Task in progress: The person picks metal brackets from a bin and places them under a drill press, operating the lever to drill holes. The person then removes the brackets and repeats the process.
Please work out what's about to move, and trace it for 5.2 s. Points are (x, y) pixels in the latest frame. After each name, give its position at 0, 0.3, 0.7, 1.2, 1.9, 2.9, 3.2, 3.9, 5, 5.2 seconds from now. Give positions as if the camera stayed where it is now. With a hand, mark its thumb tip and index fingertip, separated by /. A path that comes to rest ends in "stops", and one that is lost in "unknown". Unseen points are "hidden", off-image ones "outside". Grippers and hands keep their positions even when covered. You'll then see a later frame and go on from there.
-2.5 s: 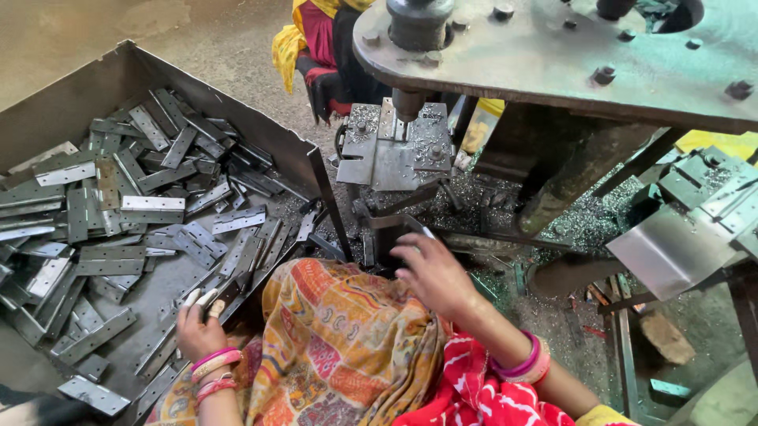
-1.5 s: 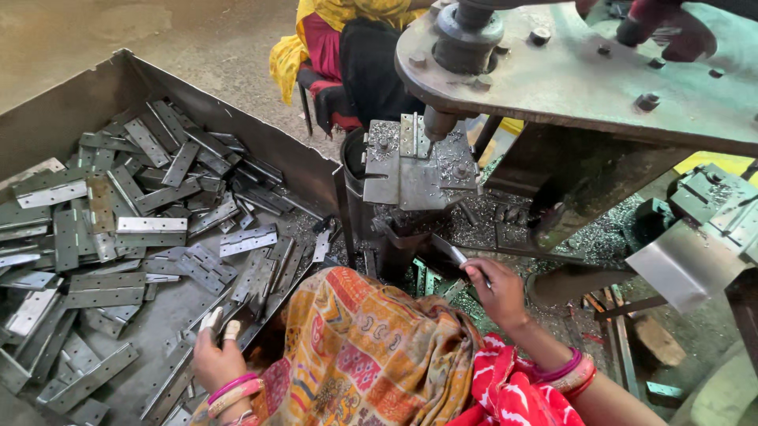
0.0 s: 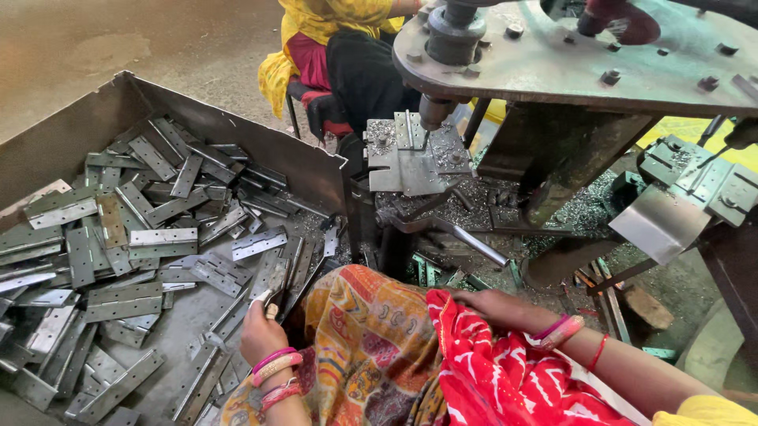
drill press lever handle: (477, 244) (477, 244) (477, 244) (477, 244) (477, 244) (477, 244) (477, 244) (452, 229) (449, 244) (443, 260)
steel hinge bracket: (271, 291) (270, 291) (272, 288) (267, 289) (269, 291) (266, 302) (314, 281) (431, 173) (420, 163) (422, 165)
left hand: (264, 314)/(262, 304) (262, 312)/(260, 301) (265, 312)/(262, 300) (262, 311)/(259, 305) (262, 312)/(261, 304) (257, 324)/(255, 312) (306, 312)/(301, 298) (440, 199)/(429, 181) (425, 188)/(415, 185) (426, 186)/(412, 183)
right hand: (461, 305)/(452, 298) (535, 286)/(537, 280) (496, 317)/(476, 292) (579, 325)/(568, 325) (527, 352)/(515, 355) (503, 317)/(498, 308) (488, 242)/(482, 233) (457, 248)/(461, 239) (453, 263)/(459, 254) (449, 281)/(454, 271)

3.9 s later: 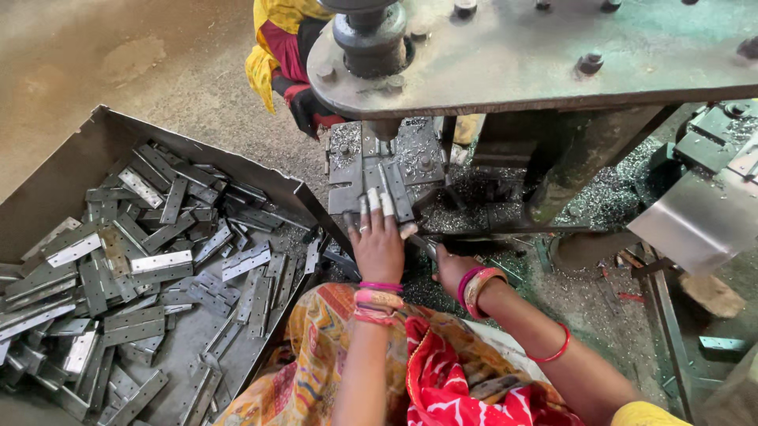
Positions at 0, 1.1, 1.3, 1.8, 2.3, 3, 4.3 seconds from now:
drill press lever handle: (429, 250) (433, 262) (432, 276) (431, 272) (432, 271) (430, 280) (430, 267)
steel hinge bracket: (388, 193) (384, 177) (384, 181) (380, 166) (378, 156) (375, 148) (342, 188)
left hand: (402, 224)/(387, 203) (388, 208)/(379, 203) (387, 207)/(373, 202) (388, 197)/(377, 195) (386, 191)/(379, 188) (378, 176)/(369, 167) (383, 196)/(369, 183)
right hand: (437, 271)/(445, 257) (439, 283)/(448, 270) (440, 299)/(447, 286) (439, 293)/(448, 282) (438, 291)/(449, 280) (435, 298)/(443, 290) (433, 282)/(442, 260)

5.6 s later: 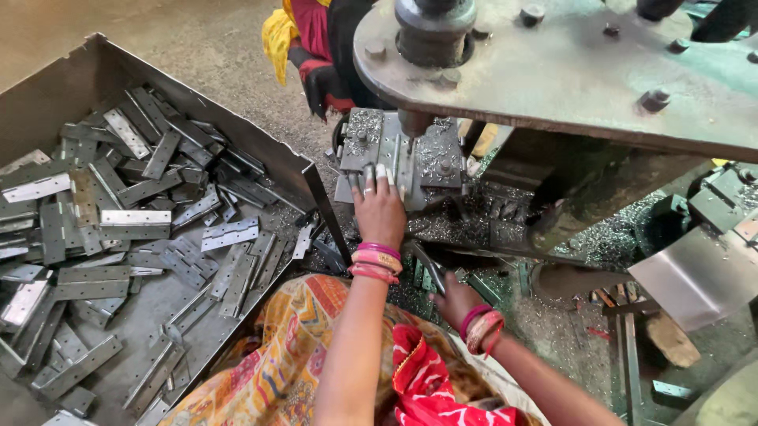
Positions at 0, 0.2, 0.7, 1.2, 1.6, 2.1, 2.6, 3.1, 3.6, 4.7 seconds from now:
drill press lever handle: (432, 271) (424, 279) (434, 279) (435, 279) (428, 279) (440, 262) (445, 264) (451, 262) (453, 270) (442, 268)
steel hinge bracket: (396, 163) (392, 164) (400, 148) (399, 144) (394, 134) (402, 126) stops
steel hinge bracket: hidden hidden hidden hidden hidden (223, 281) (227, 275) (222, 275) (195, 323) (196, 323)
left hand: (397, 197)/(387, 189) (398, 193)/(385, 189) (405, 187)/(395, 183) (397, 184)/(392, 179) (398, 179)/(393, 175) (238, 310)/(226, 296) (231, 287)/(225, 278) (232, 288)/(232, 282) (213, 320)/(210, 309) (206, 324)/(207, 313)
right hand: (434, 302)/(448, 293) (426, 302)/(436, 294) (433, 298)/(445, 289) (434, 306)/(450, 295) (430, 303)/(440, 292) (432, 284)/(452, 268) (443, 286)/(458, 264) (446, 283)/(460, 264) (447, 289)/(462, 266) (441, 291)/(456, 275)

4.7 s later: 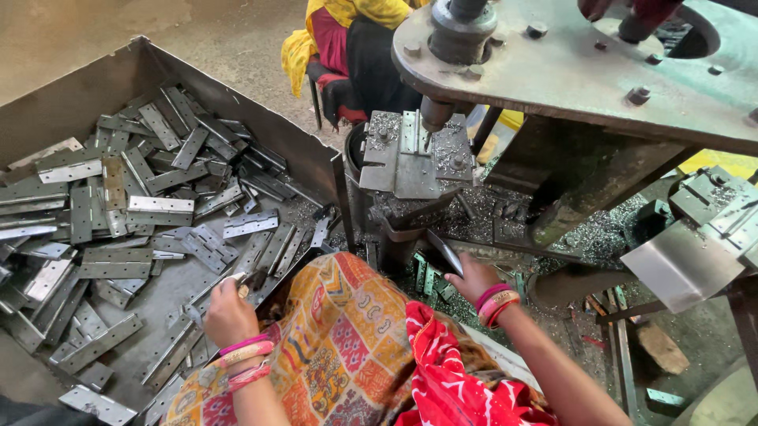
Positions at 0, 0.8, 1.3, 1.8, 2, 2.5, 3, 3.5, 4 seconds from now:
drill press lever handle: (449, 256) (450, 251) (450, 250) (446, 248) (444, 253) (440, 268) (439, 265) (442, 262) (443, 253)
steel hinge bracket: (225, 291) (440, 186) (430, 186) (421, 166) (418, 171) (417, 165) (416, 160) (416, 154) (415, 147)
left hand: (234, 293)/(235, 283) (450, 209)/(451, 194) (434, 206)/(434, 193) (430, 200)/(428, 191) (425, 199)/(414, 183) (418, 191)/(410, 184) (420, 187)/(406, 181) (416, 184)/(406, 179) (412, 187)/(405, 183)
right hand: (448, 276)/(461, 262) (450, 274)/(463, 262) (451, 274)/(465, 264) (446, 274)/(462, 264) (445, 275)/(459, 265) (441, 286)/(451, 276) (439, 284)/(449, 277) (444, 285)/(456, 278) (443, 279)/(456, 272)

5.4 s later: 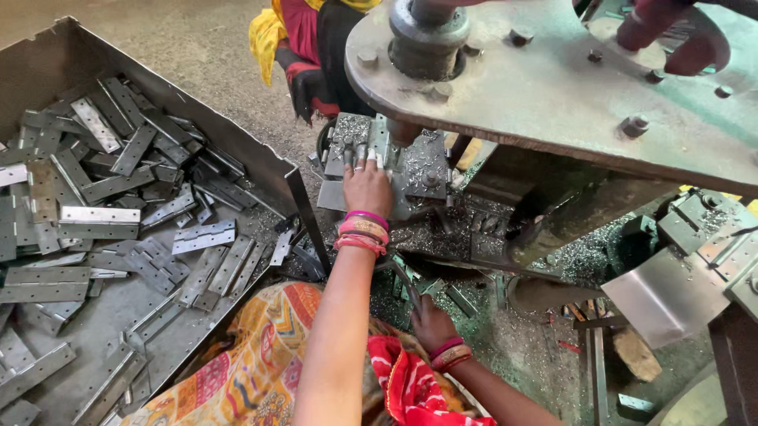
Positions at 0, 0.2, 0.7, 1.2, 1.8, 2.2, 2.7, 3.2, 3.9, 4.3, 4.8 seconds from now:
steel hinge bracket: (381, 142) (379, 135) (382, 135) (376, 191) (372, 187) (357, 178) (381, 185) (378, 184) (381, 172) (382, 150) (382, 140)
left hand: (384, 172)/(377, 170) (385, 170)/(376, 163) (378, 168)/(373, 155) (388, 225)/(378, 208) (391, 195)/(383, 186) (360, 196)/(335, 172) (381, 211)/(372, 204) (380, 208)/(369, 196) (384, 207)/(375, 196) (383, 196)/(378, 191) (383, 178)/(376, 177)
right hand: (410, 307)/(421, 299) (410, 304)/(422, 293) (408, 308)/(417, 300) (411, 296)/(426, 275) (414, 295)/(426, 274) (414, 294)/(424, 278) (413, 302)/(425, 285) (410, 304)/(421, 291) (415, 307)/(431, 292) (406, 308)/(418, 298) (408, 309)/(419, 296)

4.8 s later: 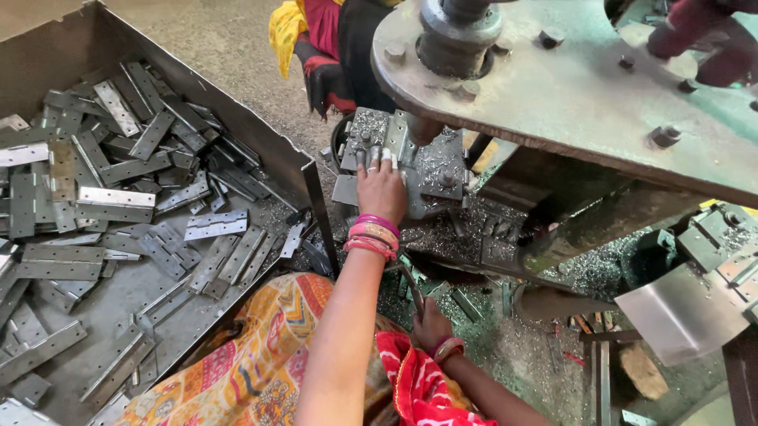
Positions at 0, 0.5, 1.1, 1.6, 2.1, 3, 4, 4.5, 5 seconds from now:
drill press lever handle: (416, 292) (437, 275) (447, 265) (459, 264) (455, 264) (449, 262) (424, 276) (426, 280) (424, 287)
steel hinge bracket: hidden hidden (215, 254) (215, 254) (219, 255) (184, 258) (395, 202) (399, 175) (399, 182)
left hand: (401, 176)/(394, 174) (349, 243)/(338, 223) (206, 271)/(194, 259) (219, 273)/(201, 262) (215, 267)/(207, 258) (182, 265)/(164, 261) (379, 205)/(368, 183) (401, 207)/(391, 197) (397, 209)/(391, 197)
right hand: (414, 310)/(425, 298) (429, 294)/(445, 280) (442, 286)/(456, 276) (453, 282)/(465, 274) (449, 285)/(460, 274) (440, 279)/(450, 267) (420, 300)/(439, 289) (421, 303)/(440, 294) (418, 309)/(435, 296)

